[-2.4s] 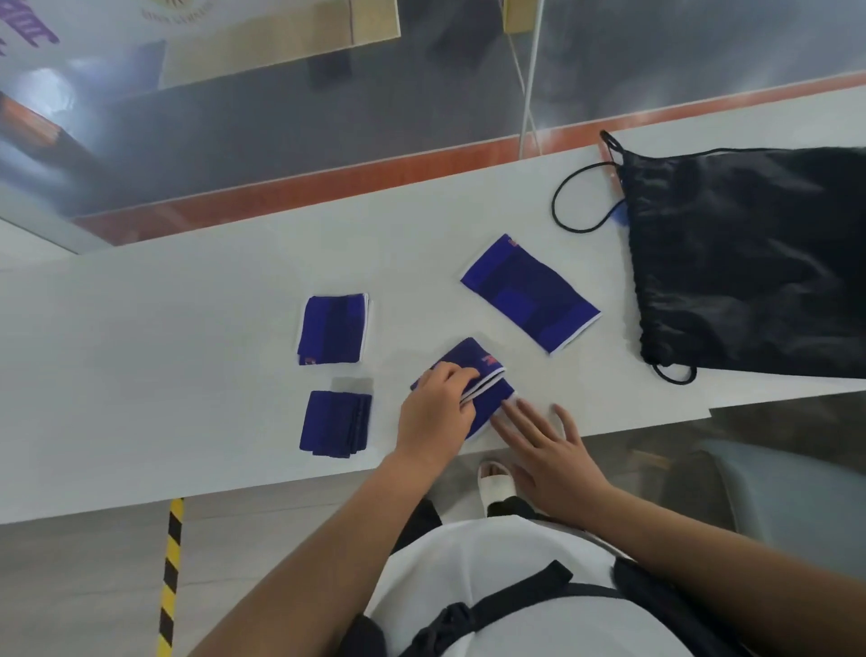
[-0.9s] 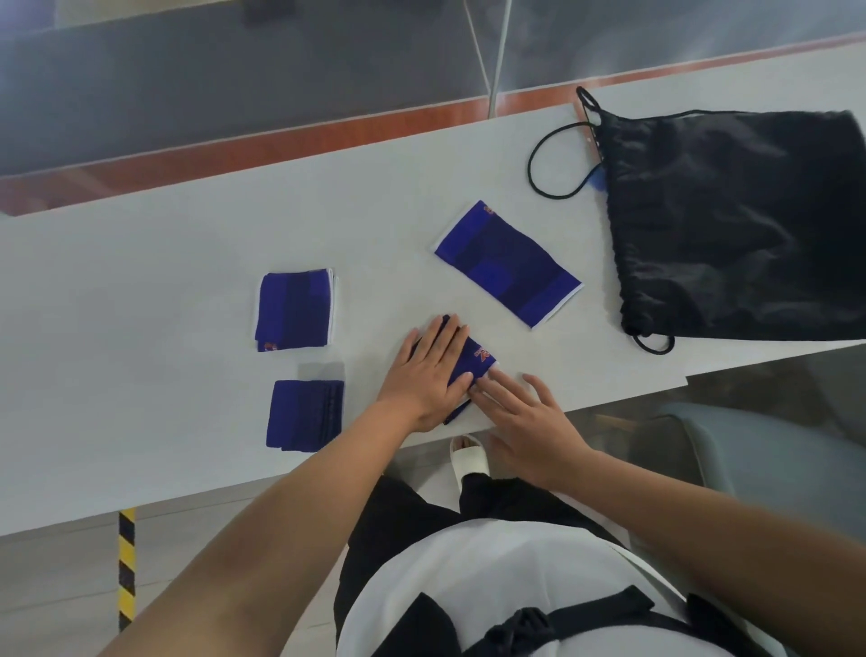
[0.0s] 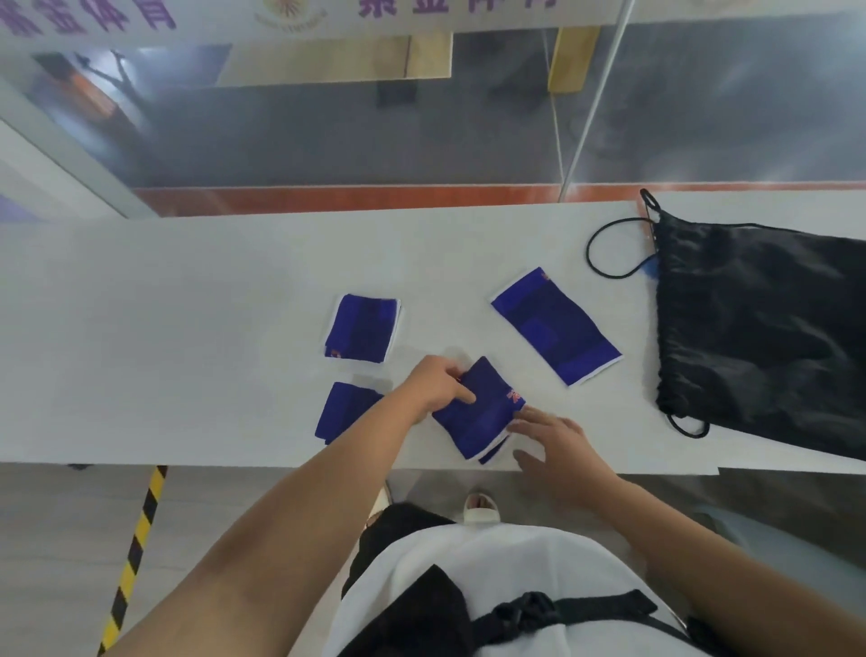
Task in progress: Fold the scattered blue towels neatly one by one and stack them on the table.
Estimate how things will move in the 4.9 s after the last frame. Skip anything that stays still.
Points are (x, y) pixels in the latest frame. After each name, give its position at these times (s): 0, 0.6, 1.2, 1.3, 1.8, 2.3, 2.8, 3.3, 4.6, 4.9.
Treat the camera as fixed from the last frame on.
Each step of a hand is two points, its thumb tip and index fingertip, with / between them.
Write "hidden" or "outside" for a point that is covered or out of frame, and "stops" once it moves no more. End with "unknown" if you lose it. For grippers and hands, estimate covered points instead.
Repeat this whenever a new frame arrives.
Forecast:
blue towel with white trim: (478, 409) (403, 367) (365, 325) (365, 325) (365, 327) (377, 326) (362, 321) stops
blue towel with white trim: (555, 326) (555, 326) (555, 326) (555, 326) (555, 326) (555, 326) (536, 334) (511, 380) (515, 368) (516, 374)
left hand: (473, 400)/(467, 381) (374, 356)/(358, 322) (342, 326)/(348, 296) (344, 326)/(350, 297) (349, 323)/(348, 286) (377, 309)/(387, 278) (500, 337)/(496, 301) (471, 367)/(489, 321) (533, 396)/(535, 367) (545, 402)/(541, 376)
right hand: (514, 450)/(503, 417) (431, 363)/(428, 343) (384, 327)/(394, 311) (384, 329)/(391, 318) (364, 333)/(375, 298) (458, 330)/(486, 300) (515, 362)/(537, 326) (504, 432)/(503, 400) (542, 444)/(535, 398) (554, 448)/(548, 408)

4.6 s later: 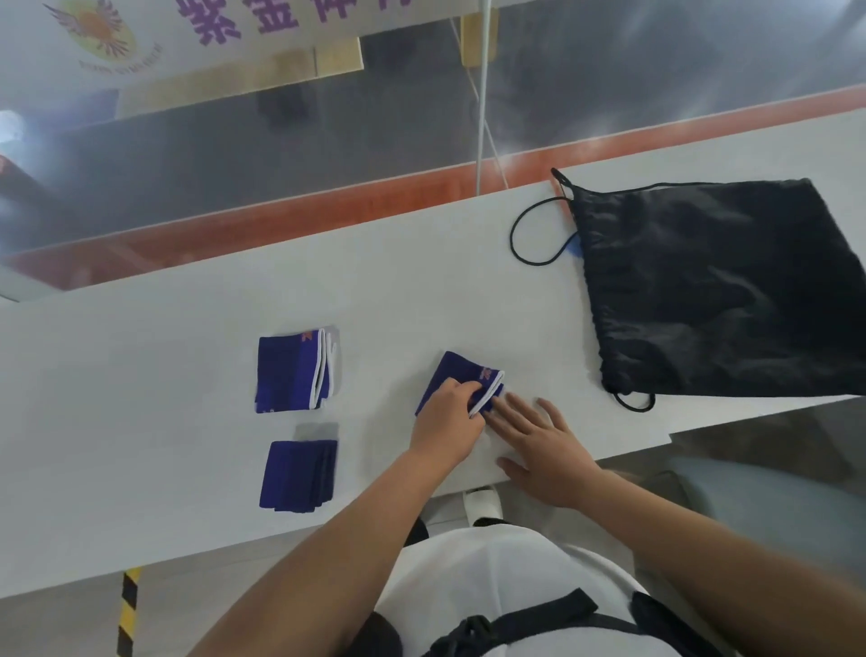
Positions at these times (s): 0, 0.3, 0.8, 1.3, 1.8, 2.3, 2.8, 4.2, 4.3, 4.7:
blue towel with white trim: (460, 381) (463, 386) (472, 398) (471, 400) (464, 395) (366, 400) (273, 400) (251, 373) stops
left hand: (480, 408)/(478, 376) (493, 412)/(486, 384) (470, 398)/(460, 358) (470, 400)/(461, 357) (443, 400)/(445, 381) (358, 421)/(357, 384) (243, 405)/(252, 383) (273, 442)/(274, 429) (289, 462)/(293, 450) (285, 461)/(299, 441)
right hand: (499, 455)/(485, 407) (512, 456)/(500, 414) (493, 453)/(486, 411) (495, 459)/(486, 412) (488, 431)/(485, 377) (375, 377)/(371, 383) (306, 392)/(312, 394) (295, 474)/(345, 445) (296, 476)/(341, 450) (289, 477)/(315, 451)

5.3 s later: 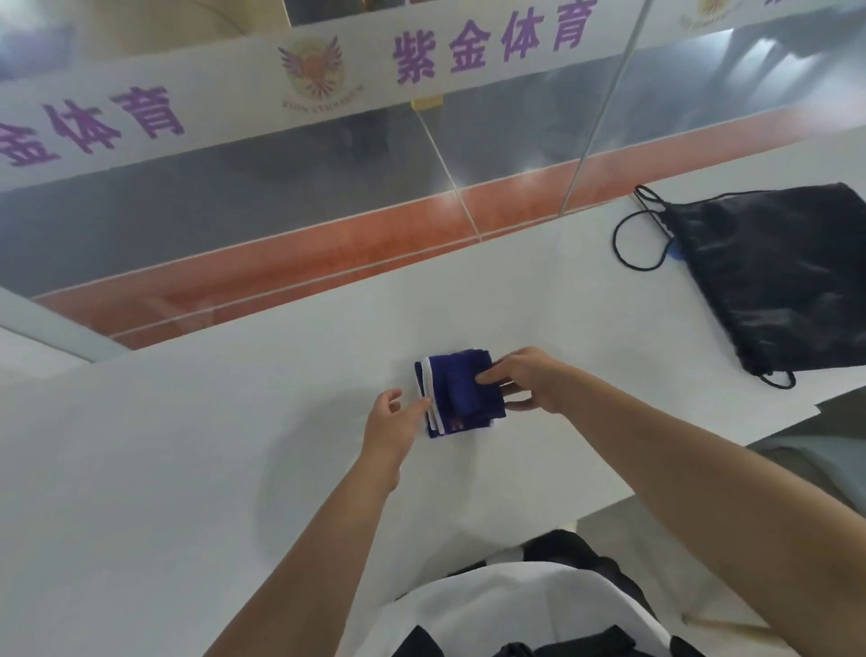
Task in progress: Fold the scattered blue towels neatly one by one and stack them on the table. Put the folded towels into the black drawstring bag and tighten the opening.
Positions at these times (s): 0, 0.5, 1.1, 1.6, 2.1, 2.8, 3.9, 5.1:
blue towel with white trim: (441, 394) (442, 392) (621, 452) (767, 443) outside outside (863, 359) hidden
small stack of dark blue towels: (472, 387) (469, 386) (618, 490) (751, 486) outside outside (865, 381) hidden
black drawstring bag: (778, 278) (778, 278) (778, 278) (778, 278) (778, 278) (684, 299) (742, 304) (656, 319)
left hand: (427, 393)/(404, 388) (460, 372)/(445, 376) (622, 481)/(606, 448) (739, 454)/(730, 440) (698, 302)/(731, 271) (673, 392)/(675, 357) (815, 348)/(843, 286) (746, 501)/(709, 438)
right hand: (478, 385)/(485, 377) (474, 387)/(486, 385) (624, 491)/(644, 494) (747, 485)/(763, 472) outside outside outside/(850, 382) (817, 371)/(778, 329)

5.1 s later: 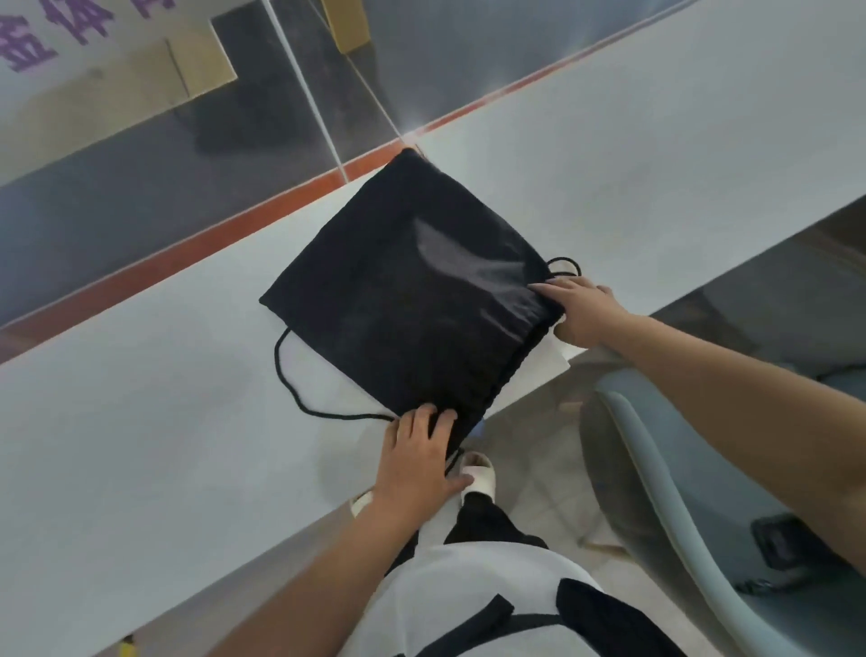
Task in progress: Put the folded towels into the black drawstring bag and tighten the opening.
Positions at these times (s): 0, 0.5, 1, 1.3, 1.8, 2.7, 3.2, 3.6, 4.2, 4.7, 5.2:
black drawstring bag: (415, 294) (448, 318) (443, 291) (386, 198) (347, 316) (332, 301) (338, 283) (363, 291) (380, 293) (369, 287) (323, 295)
left hand: (471, 479)/(447, 418) (405, 474)/(410, 455) (298, 291)/(310, 281) (43, 112)/(27, 81) (126, 254)/(125, 233) outside (139, 254)/(152, 232) (233, 231)/(226, 222) (253, 230)/(245, 187) (236, 201)/(241, 198) (133, 203)/(181, 268)
right hand: (562, 326)/(532, 284) (583, 409)/(574, 378) (614, 211)/(604, 207) outside (457, 146)/(455, 127) (632, 82)/(612, 110) (409, 128)/(422, 113) (349, 182)/(386, 171) (352, 176)/(383, 162) (325, 138)/(338, 165) (352, 154)/(382, 184)

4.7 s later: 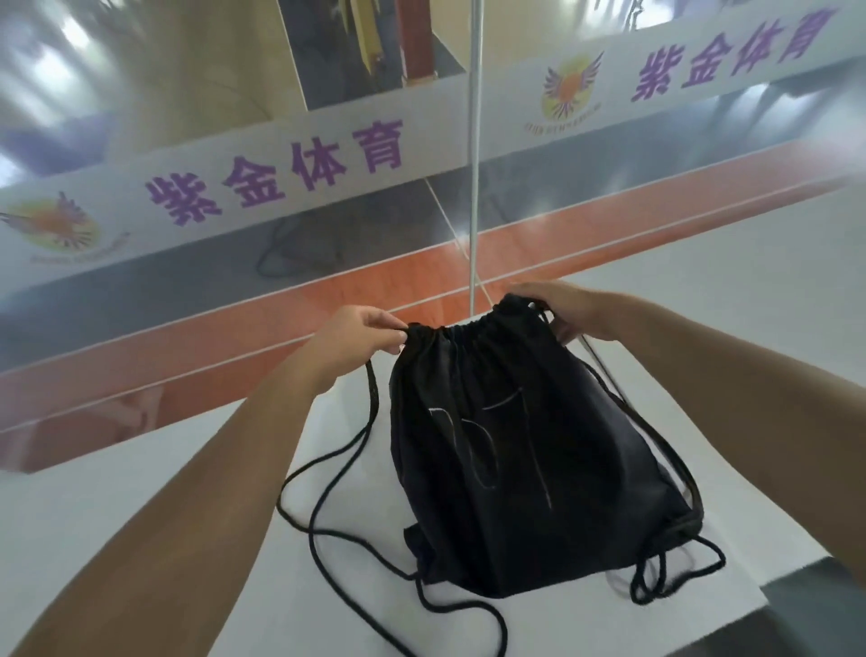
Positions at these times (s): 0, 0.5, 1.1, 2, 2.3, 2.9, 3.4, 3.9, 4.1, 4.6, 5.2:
black drawstring bag: (521, 451) (543, 508) (611, 585) (441, 519) (437, 512) (425, 501) outside hidden hidden hidden hidden
left hand: (402, 340)/(406, 337) (365, 377)/(381, 445) (284, 377)/(237, 506) (229, 571)/(253, 557) (319, 597)/(290, 458) (336, 492)/(341, 477) outside unknown
right hand: (505, 290)/(503, 312) (633, 362)/(677, 409) outside (582, 495)/(572, 512) (563, 559)/(536, 421) (518, 483)/(505, 470) unknown

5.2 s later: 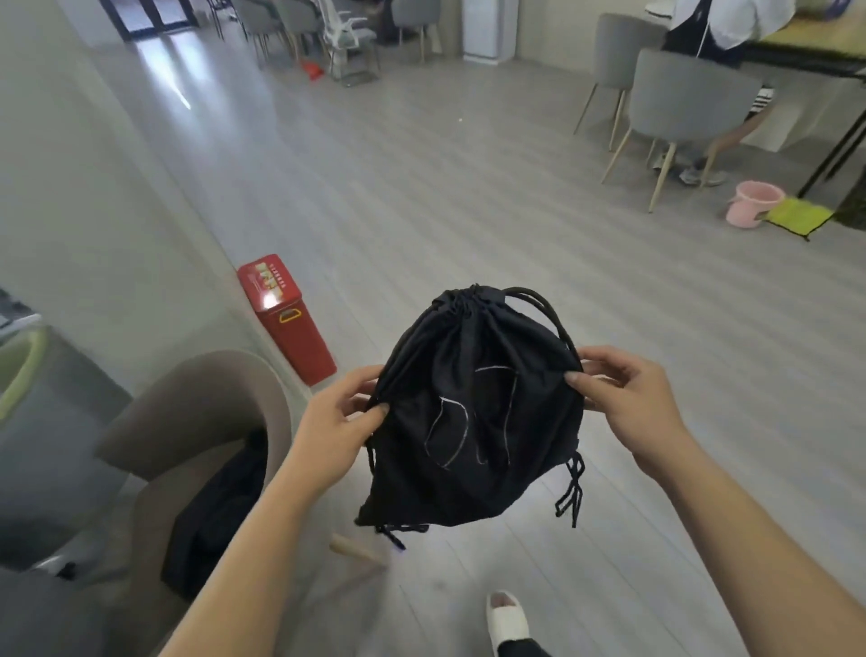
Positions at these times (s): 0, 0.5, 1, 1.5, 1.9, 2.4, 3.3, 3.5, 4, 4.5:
black drawstring bag: (472, 409) (387, 212) (335, 123) (256, 95) (179, 79) (57, 96) outside outside outside outside
left hand: (385, 405)/(400, 372) (338, 213)/(340, 183) (299, 124)/(300, 103) (227, 101)/(223, 82) (152, 89)/(146, 68) (38, 107)/(22, 86) outside outside outside outside
right hand: (568, 378)/(564, 359) (437, 184)/(429, 173) (370, 102)/(363, 92) (277, 76)/(270, 69) (198, 65)/(191, 60) (67, 86)/(58, 82) outside outside outside outside

